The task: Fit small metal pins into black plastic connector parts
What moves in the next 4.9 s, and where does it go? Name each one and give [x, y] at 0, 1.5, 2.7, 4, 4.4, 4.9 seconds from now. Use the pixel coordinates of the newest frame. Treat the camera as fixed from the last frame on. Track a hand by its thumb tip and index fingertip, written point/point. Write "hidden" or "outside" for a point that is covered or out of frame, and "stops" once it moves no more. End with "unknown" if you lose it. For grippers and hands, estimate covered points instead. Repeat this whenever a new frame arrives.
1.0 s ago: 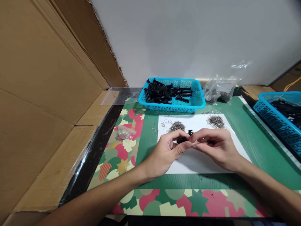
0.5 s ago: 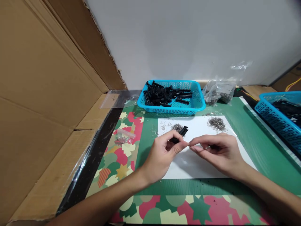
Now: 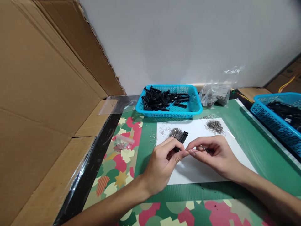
black plastic connector part: [181, 141] [186, 143] [194, 144] [190, 157] [191, 157] [194, 156]
thin metal rod tool: [201, 150] [201, 169] [206, 158] [200, 141] [199, 143] [203, 145]
left hand: [189, 150]/[184, 156] [190, 155]/[185, 132] [191, 154]/[188, 141] [191, 159]/[191, 156] [191, 159]/[193, 155] [192, 160]/[191, 158]
right hand: [188, 151]/[186, 155] [200, 155]/[190, 151] [204, 145]/[196, 149] [194, 152]/[194, 156] [193, 152]/[193, 157] [196, 154]/[195, 159]

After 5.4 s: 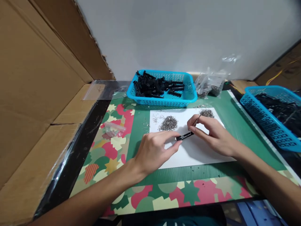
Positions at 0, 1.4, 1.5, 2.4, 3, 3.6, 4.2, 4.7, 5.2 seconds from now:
black plastic connector part: hidden hidden hidden hidden hidden [161, 99] [184, 126] [183, 129] [182, 129]
thin metal rod tool: [197, 120] hidden hidden [208, 119] [207, 115] [212, 116] [196, 131] stops
left hand: [179, 141]/[180, 136] [166, 133]/[171, 139] [164, 129]/[170, 133] [139, 88]/[137, 93] [146, 85]/[140, 88] [176, 97]/[159, 102] [189, 134]/[186, 136] [186, 136]/[186, 139] [185, 136]/[185, 140]
right hand: [190, 127]/[190, 131] [230, 99]/[222, 106] [215, 110]/[208, 115] [207, 121]/[205, 125] [208, 121]/[205, 122] [208, 120]/[207, 123] [192, 139]/[191, 141] [187, 136]/[187, 138] [188, 136]/[186, 139]

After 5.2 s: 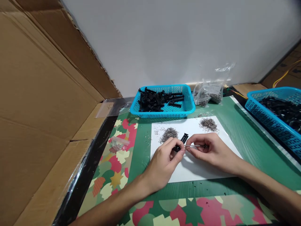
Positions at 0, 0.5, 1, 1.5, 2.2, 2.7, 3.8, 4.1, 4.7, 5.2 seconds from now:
black plastic connector part: [182, 142] [189, 153] [191, 153] [191, 154] [190, 154] [190, 154] [192, 155] [192, 154] [165, 127] [163, 127]
thin metal rod tool: [195, 146] [205, 134] [200, 140] [201, 143] [210, 129] [202, 134] [203, 138] [203, 137] [191, 141] [183, 143]
left hand: [184, 149]/[185, 153] [190, 159]/[191, 156] [195, 163]/[190, 162] [196, 166]/[191, 163] [196, 164]/[192, 160] [195, 162]/[192, 160] [193, 163]/[193, 165] [193, 163]/[191, 166] [167, 136]/[167, 135] [166, 138]/[170, 141]
right hand: [186, 150]/[186, 152] [200, 143]/[204, 146] [197, 149]/[200, 152] [200, 149]/[204, 154] [203, 127]/[196, 136] [196, 143]/[197, 143] [198, 146]/[199, 151] [199, 147]/[200, 150] [194, 137]/[195, 143] [179, 147]/[179, 148]

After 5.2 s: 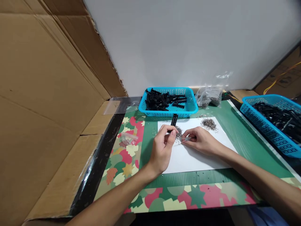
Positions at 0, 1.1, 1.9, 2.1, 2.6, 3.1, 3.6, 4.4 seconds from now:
black plastic connector part: [173, 123] [190, 134] [186, 138] [185, 139] [184, 131] [188, 139] [190, 142] [190, 141]
thin metal rod tool: [187, 139] [208, 147] [203, 149] [202, 150] [212, 148] [204, 161] [203, 161] [208, 162]
left hand: [176, 132]/[178, 135] [190, 142]/[190, 146] [194, 149]/[186, 152] [193, 148]/[188, 152] [185, 141]/[190, 135] [192, 150]/[185, 127] [191, 151]/[191, 140] [194, 153]/[190, 140]
right hand: [183, 143]/[183, 144] [195, 149]/[194, 151] [194, 148]/[190, 152] [195, 150]/[190, 151] [199, 140]/[196, 143] [200, 149]/[195, 151] [203, 151]/[193, 145] [200, 150]/[193, 146]

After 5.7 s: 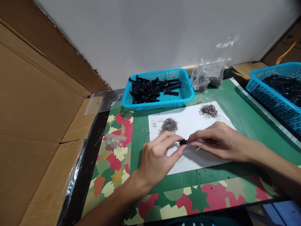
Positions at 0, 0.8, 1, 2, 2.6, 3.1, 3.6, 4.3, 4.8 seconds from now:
black plastic connector part: [185, 142] [188, 145] [186, 146] [183, 148] [188, 138] hidden hidden hidden hidden
black plastic connector part: hidden hidden hidden hidden hidden hidden hidden [177, 134] [190, 147]
thin metal rod tool: [200, 146] [199, 131] [196, 129] [194, 141] [195, 138] hidden hidden hidden hidden
left hand: [182, 146]/[184, 141] [184, 149]/[187, 144] [185, 149]/[187, 144] [183, 151]/[184, 146] [175, 144]/[179, 141] [169, 137]/[173, 135] [169, 142]/[177, 147] [170, 153]/[162, 123] [185, 153]/[192, 146]
right hand: [195, 143]/[190, 146] [191, 139]/[189, 140] [189, 138]/[189, 144] [188, 145]/[187, 151] [189, 141]/[189, 140] [273, 64]/[264, 72] [165, 98]/[165, 91] [191, 130]/[186, 129] [205, 108]/[204, 112]

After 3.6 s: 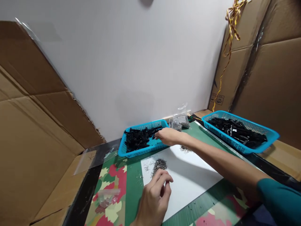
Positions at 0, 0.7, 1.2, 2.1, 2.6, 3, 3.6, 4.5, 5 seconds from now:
black plastic connector part: hidden [171, 170] [183, 181] [175, 166] [169, 165] [171, 167] [173, 167] [183, 179] [184, 180]
thin metal rod tool: hidden hidden hidden [190, 159] [187, 159] [184, 167] [186, 164] [190, 168] [193, 172]
left hand: [167, 181]/[174, 184] [167, 184]/[159, 162] [180, 187]/[184, 179] [177, 178]/[180, 175] [178, 176]/[179, 173] [176, 175]/[179, 182] [177, 175]/[181, 178] [186, 186]/[186, 190] [186, 188]/[187, 192]
right hand: [159, 143]/[158, 138] [178, 165]/[176, 164] [187, 146]/[188, 149] [192, 153]/[192, 156] [179, 162]/[182, 166] [175, 170]/[176, 175] [179, 171]/[181, 171] [190, 172]/[190, 174] [189, 174]/[193, 177]

